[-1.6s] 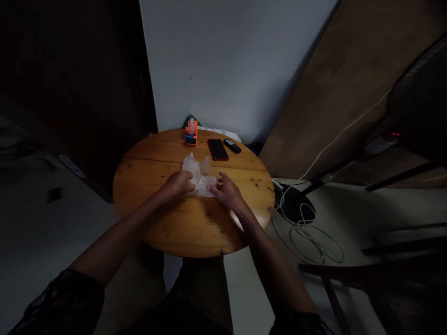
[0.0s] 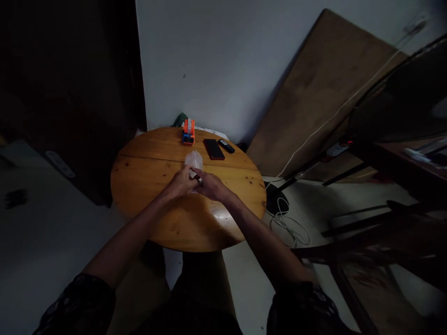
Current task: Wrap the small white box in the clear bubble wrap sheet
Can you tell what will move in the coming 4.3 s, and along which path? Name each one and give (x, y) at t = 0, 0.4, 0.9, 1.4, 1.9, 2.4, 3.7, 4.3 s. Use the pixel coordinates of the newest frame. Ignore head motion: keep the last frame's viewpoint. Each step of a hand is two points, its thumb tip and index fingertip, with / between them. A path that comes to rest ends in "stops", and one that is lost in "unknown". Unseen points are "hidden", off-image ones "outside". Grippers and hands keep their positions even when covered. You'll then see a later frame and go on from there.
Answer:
clear bubble wrap sheet: (193, 167) (195, 171) (196, 174) (195, 173) (195, 173) (196, 172) (195, 184) (194, 187)
left hand: (198, 181)/(197, 171) (198, 184)/(194, 166) (197, 186)/(191, 164) (202, 182)/(202, 180) (197, 184)/(201, 182) (197, 185)/(201, 182) (189, 190)/(194, 178) (194, 190)/(195, 181)
right hand: (196, 189)/(188, 168) (202, 182)/(197, 166) (202, 173)/(194, 165) (199, 173)/(193, 168) (200, 170)/(197, 164) (190, 163)/(199, 163) (200, 191)/(197, 188) (202, 190)/(196, 187)

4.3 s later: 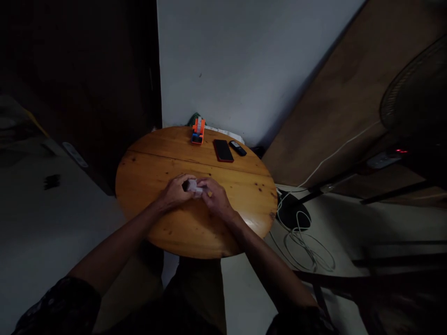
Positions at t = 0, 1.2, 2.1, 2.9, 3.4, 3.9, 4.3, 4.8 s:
left hand: (194, 190)/(197, 181) (196, 181)/(190, 167) (195, 180)/(189, 168) (195, 180)/(189, 166) (191, 179)/(187, 167) stops
right hand: (202, 191)/(196, 187) (196, 181)/(195, 171) (195, 178)/(197, 170) (195, 173)/(195, 165) (195, 175)/(192, 167) (195, 177)/(191, 168) (198, 183)/(189, 182) (199, 189)/(191, 191)

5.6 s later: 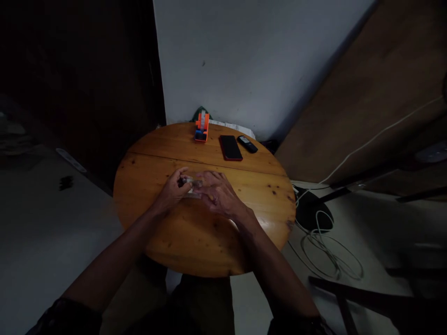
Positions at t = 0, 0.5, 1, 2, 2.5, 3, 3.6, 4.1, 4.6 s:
left hand: (192, 183)/(188, 169) (191, 182)/(185, 166) (187, 180)/(181, 169) (179, 176)/(178, 169) (178, 178)/(179, 171) (176, 178)/(178, 173) (176, 178)/(178, 173) (182, 162)/(182, 159) (202, 154)/(202, 152)
right hand: (202, 195)/(191, 194) (221, 171)/(217, 174) (204, 182)/(198, 179) (215, 170)/(211, 174) (211, 173)/(207, 177) (212, 172)/(208, 177) (211, 173)/(207, 177) (223, 166)/(221, 166) (234, 156)/(233, 155)

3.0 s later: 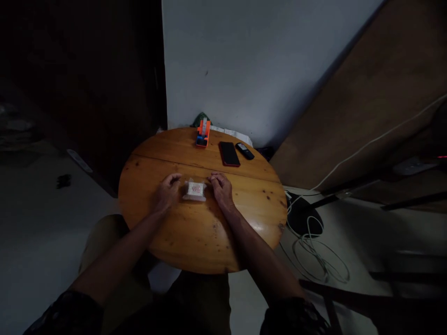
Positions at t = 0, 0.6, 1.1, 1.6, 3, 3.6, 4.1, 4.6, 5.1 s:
clear bubble wrap sheet: (196, 191) (196, 191) (196, 191) (196, 191) (201, 183) (202, 189) (203, 190) (201, 192) (201, 181)
left hand: (178, 181)/(180, 176) (179, 181)/(180, 176) (185, 167)/(185, 164) (204, 159)/(204, 157) (192, 200)/(195, 177) (191, 189)/(193, 184) (205, 181)/(201, 169) (203, 182)/(200, 167) (191, 170)/(189, 163)
right hand: (212, 177)/(208, 181) (211, 178)/(208, 181) (223, 171)/(221, 171) (233, 163)/(232, 161) (206, 170)/(207, 164) (211, 165)/(213, 162) (216, 163)/(219, 163) (203, 179)/(207, 183) (217, 174)/(216, 176)

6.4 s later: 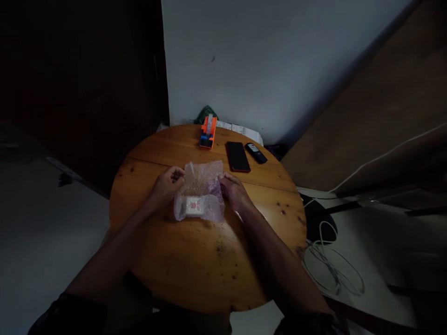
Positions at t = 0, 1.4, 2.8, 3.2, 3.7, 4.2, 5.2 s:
clear bubble wrap sheet: (201, 192) (201, 187) (192, 203) (188, 201) (191, 201) (190, 197) (190, 195)
small white box: (194, 206) (194, 206) (194, 206) (196, 200) (242, 200) (262, 218) (262, 218)
left hand: (182, 179)/(182, 175) (193, 198)/(199, 182) (203, 240)/(216, 231) (203, 243)/(213, 230) (203, 242)/(214, 232) (202, 242)/(213, 233) (196, 214)/(205, 203)
right hand: (216, 176)/(222, 183) (224, 179)/(222, 172) (218, 181)/(215, 171) (196, 204)/(190, 186) (244, 202)/(239, 183) (228, 225)/(217, 212) (218, 188)/(212, 174)

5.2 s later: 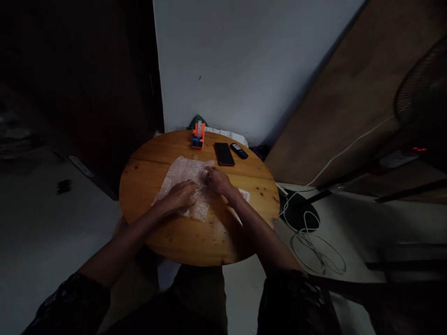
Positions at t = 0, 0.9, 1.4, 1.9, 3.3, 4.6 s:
small white box: (244, 196) (238, 197) (195, 194) (204, 182) (193, 190) (193, 190)
left hand: (192, 199)/(199, 191) (202, 219)/(208, 196) (200, 217)/(206, 199) (194, 203)/(201, 192) (188, 208)/(189, 179) unknown
right hand: (210, 179)/(205, 169) (238, 202)/(237, 184) (196, 197)/(196, 189) (203, 181)/(202, 178) (198, 197)/(194, 186) (198, 197)/(194, 186)

